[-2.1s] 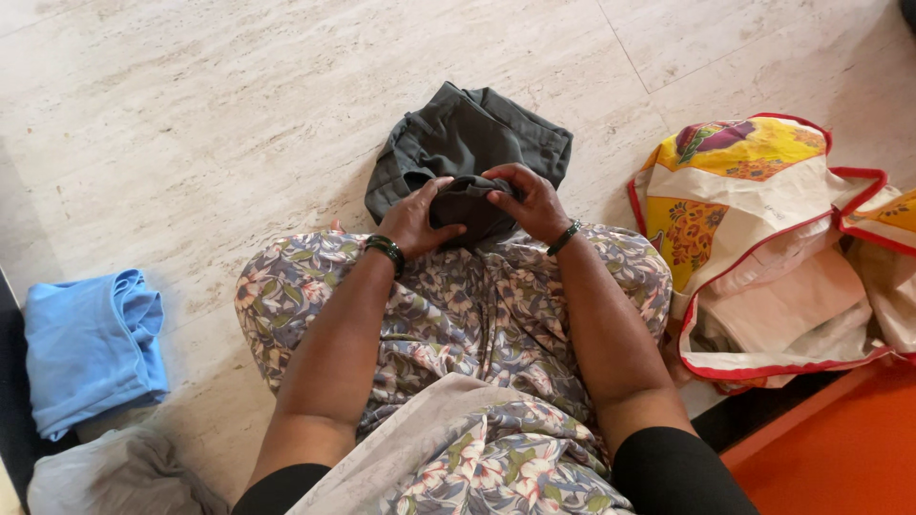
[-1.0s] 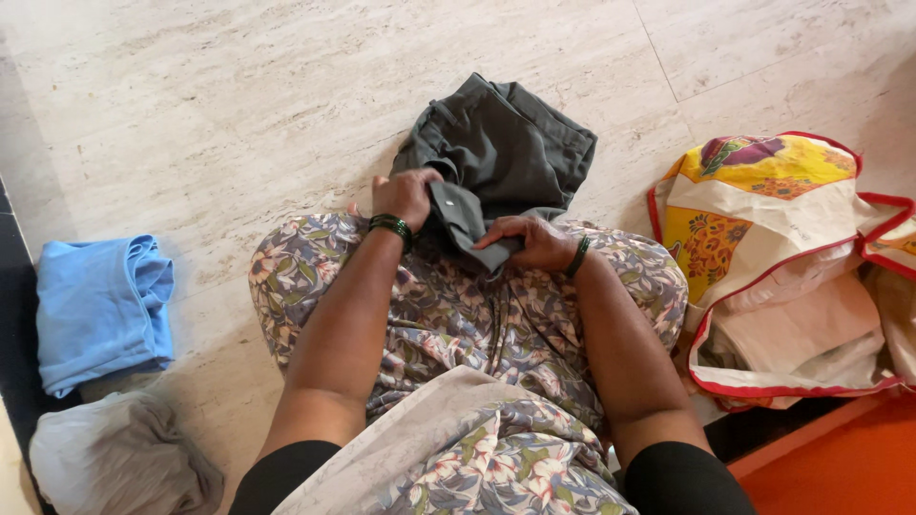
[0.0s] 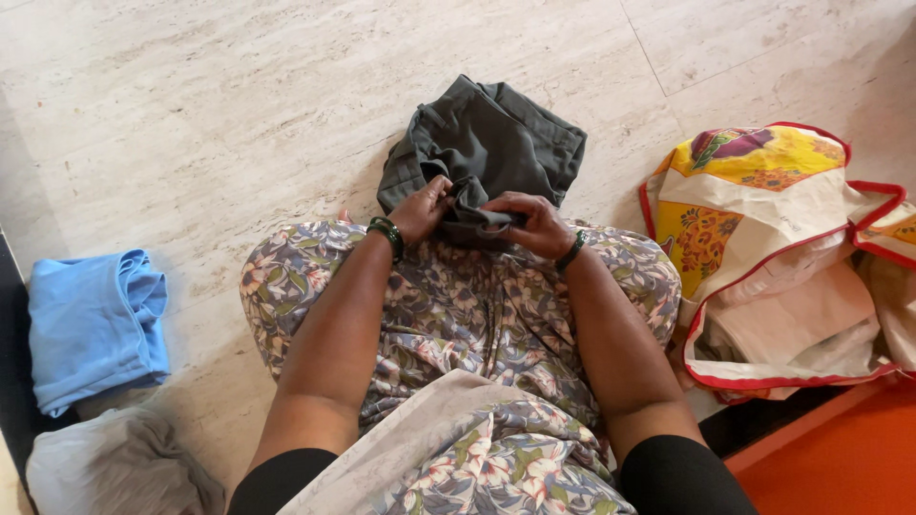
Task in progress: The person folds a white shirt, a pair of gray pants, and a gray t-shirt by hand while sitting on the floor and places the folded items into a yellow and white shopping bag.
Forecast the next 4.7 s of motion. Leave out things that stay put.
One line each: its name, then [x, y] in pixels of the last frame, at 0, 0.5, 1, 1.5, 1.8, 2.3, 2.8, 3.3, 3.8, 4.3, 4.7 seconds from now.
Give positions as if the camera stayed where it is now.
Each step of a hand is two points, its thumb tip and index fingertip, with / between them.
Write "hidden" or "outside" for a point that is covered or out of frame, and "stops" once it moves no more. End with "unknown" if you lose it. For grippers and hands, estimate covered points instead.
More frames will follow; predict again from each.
left hand: [453, 199]/[450, 192] [426, 163]/[424, 155] [426, 191]/[418, 207] [406, 230]/[409, 212] [419, 219]/[399, 186] [404, 227]/[398, 226] [413, 220]/[410, 223] [377, 169]/[357, 162] [472, 231]/[472, 198] [466, 219]/[469, 204] [456, 217]/[459, 198]
right hand: [490, 232]/[483, 212] [524, 176]/[536, 154] [507, 183]/[517, 159] [481, 249]/[460, 228] [483, 250]/[464, 228] [486, 233]/[476, 208] [487, 234]/[475, 209] [502, 203]/[498, 182] [491, 221]/[479, 202] [529, 145]/[546, 130] [508, 192]/[497, 177]

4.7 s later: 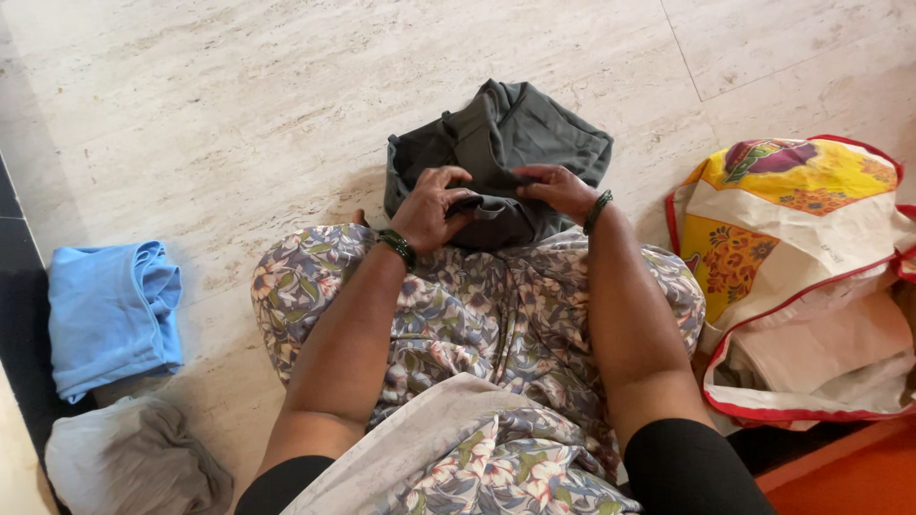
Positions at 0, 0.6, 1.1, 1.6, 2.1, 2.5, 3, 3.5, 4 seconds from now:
dark gray pants: [498, 157] [497, 163] [501, 160] [496, 163] [493, 168] [495, 166] [496, 166] [500, 163] [462, 178]
left hand: [472, 218]/[476, 199] [477, 230]/[475, 216] [492, 244]/[493, 233] [489, 232]/[491, 219] [484, 228]/[480, 218] [477, 227]/[476, 214] [472, 222]/[474, 197] [476, 234]/[490, 209] [429, 170]/[415, 159]
right hand: [525, 194]/[514, 178] [527, 223]/[520, 223] [520, 198]/[518, 179] [528, 205]/[519, 185] [547, 202]/[532, 185] [517, 219]/[516, 205] [497, 250]/[508, 210] [499, 241]/[500, 215] [510, 229]/[520, 209]

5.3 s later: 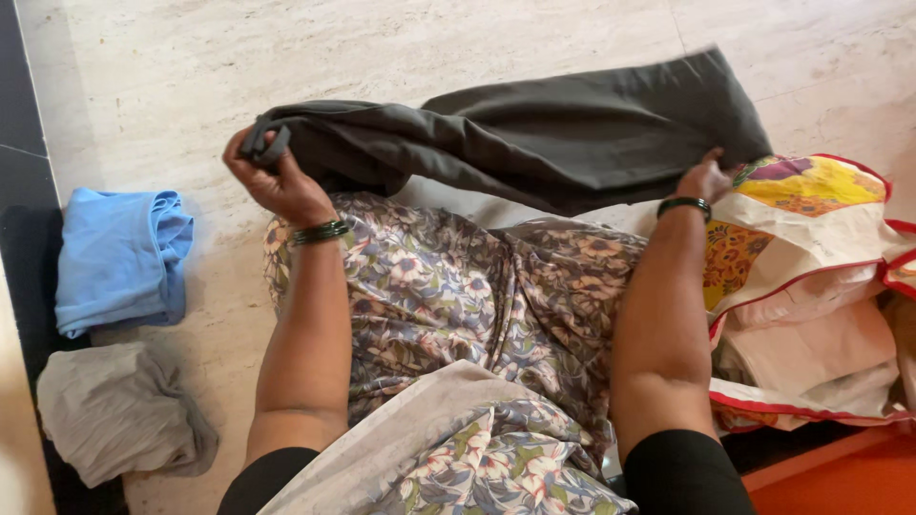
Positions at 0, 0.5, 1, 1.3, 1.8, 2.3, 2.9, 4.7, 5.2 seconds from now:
dark gray pants: [501, 140] [487, 170] [496, 53] [488, 122] [473, 116] [473, 116] [473, 116] [456, 137] [459, 121]
left hand: [267, 135]/[253, 132] [226, 94]/[208, 89] outside [240, 164]/[239, 137] [408, 154]/[399, 136] [412, 174]/[401, 151] [442, 176]/[451, 135] unknown
right hand: [725, 133]/[735, 140] [746, 171]/[753, 166] [795, 106]/[834, 86] [689, 166]/[722, 150] [535, 210]/[534, 181] [541, 214]/[536, 181] [483, 167]/[485, 128] [522, 151]/[542, 121] [495, 151]/[501, 123]

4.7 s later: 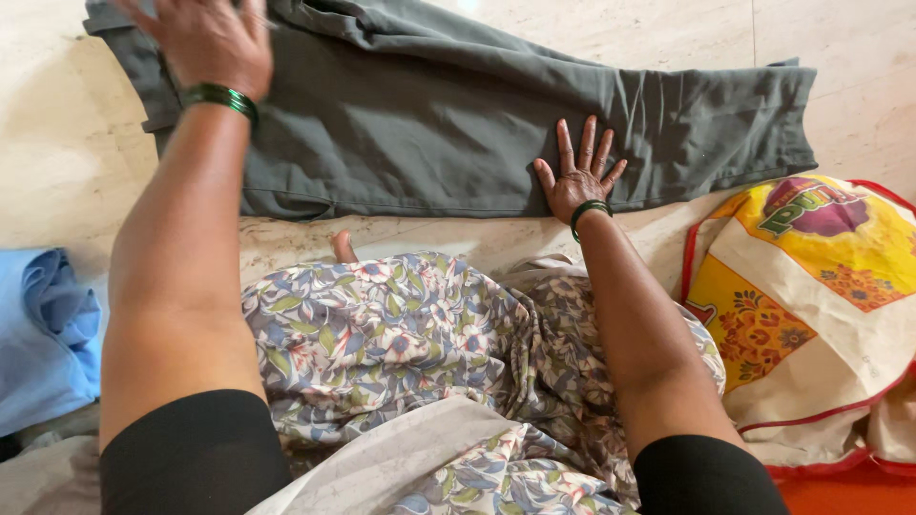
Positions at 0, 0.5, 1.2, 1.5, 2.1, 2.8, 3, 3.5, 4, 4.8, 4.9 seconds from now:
dark gray pants: [451, 126] [456, 118] [461, 136] [433, 126] [420, 119] [441, 114] [441, 114] [438, 112] [437, 110] [441, 113] [446, 110]
right hand: [535, 163]/[563, 121] [502, 167]/[510, 127] [600, 121]/[628, 94] [628, 132]/[659, 115] [552, 141]/[574, 103] [707, 149]/[754, 151] [706, 158]/[764, 164] [745, 141]/[771, 146] [649, 106]/[660, 84] [743, 160]/[773, 162] [743, 168]/[783, 170]

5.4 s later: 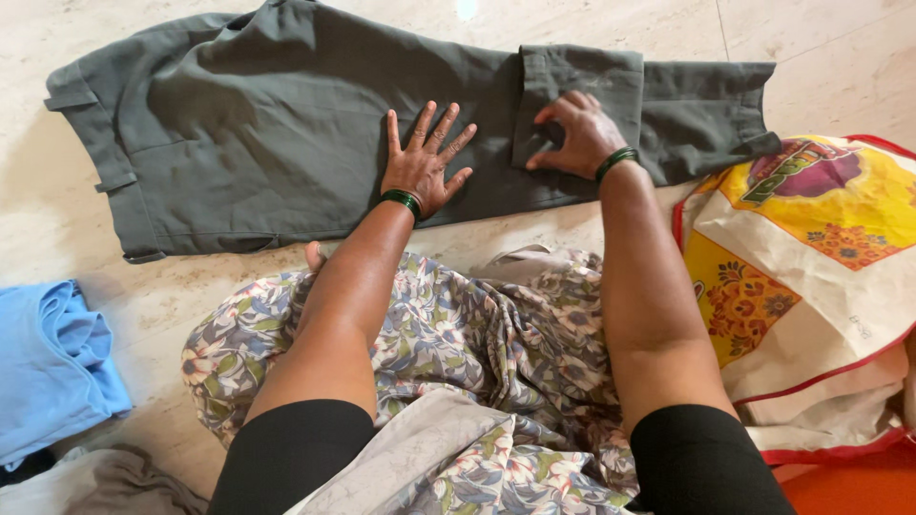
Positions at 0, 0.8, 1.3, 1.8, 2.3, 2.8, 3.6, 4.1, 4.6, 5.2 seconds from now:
left hand: [468, 172]/[475, 125] [472, 168]/[478, 122] [471, 166]/[476, 121] [470, 168]/[474, 123] [466, 197]/[462, 150] [469, 237]/[464, 187] [460, 234]/[470, 218] [466, 235]/[466, 213] [457, 217]/[448, 171] [454, 213]/[449, 172]
right hand: [538, 163]/[548, 120] [770, 122]/[824, 114] [567, 127]/[592, 86] [591, 143]/[626, 108] [521, 209]/[518, 201] [502, 219]/[500, 188] [494, 217]/[495, 187] [503, 212]/[499, 170] [520, 180]/[521, 154] [521, 188]/[508, 169]

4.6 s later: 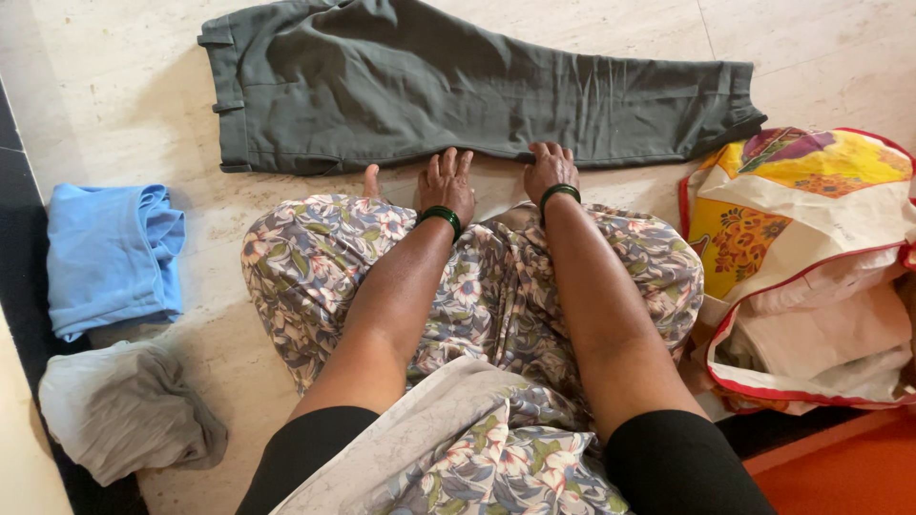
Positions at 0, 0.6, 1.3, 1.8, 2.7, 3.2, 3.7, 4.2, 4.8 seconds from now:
dark gray pants: [461, 89] [461, 86] [464, 97] [470, 112] [469, 118] [458, 113] [407, 86] [370, 99] [485, 115]
left hand: [472, 193]/[468, 152] [469, 188]/[469, 151] [475, 193]/[480, 183] [464, 207]/[472, 168] [487, 213]/[487, 170] [486, 214]/[488, 171] [488, 211]/[486, 173] [485, 216]/[476, 188] [496, 224]/[505, 213]
right hand: [529, 167]/[531, 145] [529, 174]/[518, 159] [521, 195]/[527, 184] [520, 206]/[529, 202] [676, 128]/[667, 137] [687, 128]/[670, 135] [500, 103]/[502, 85] [504, 134]/[533, 111] [620, 159]/[642, 156]

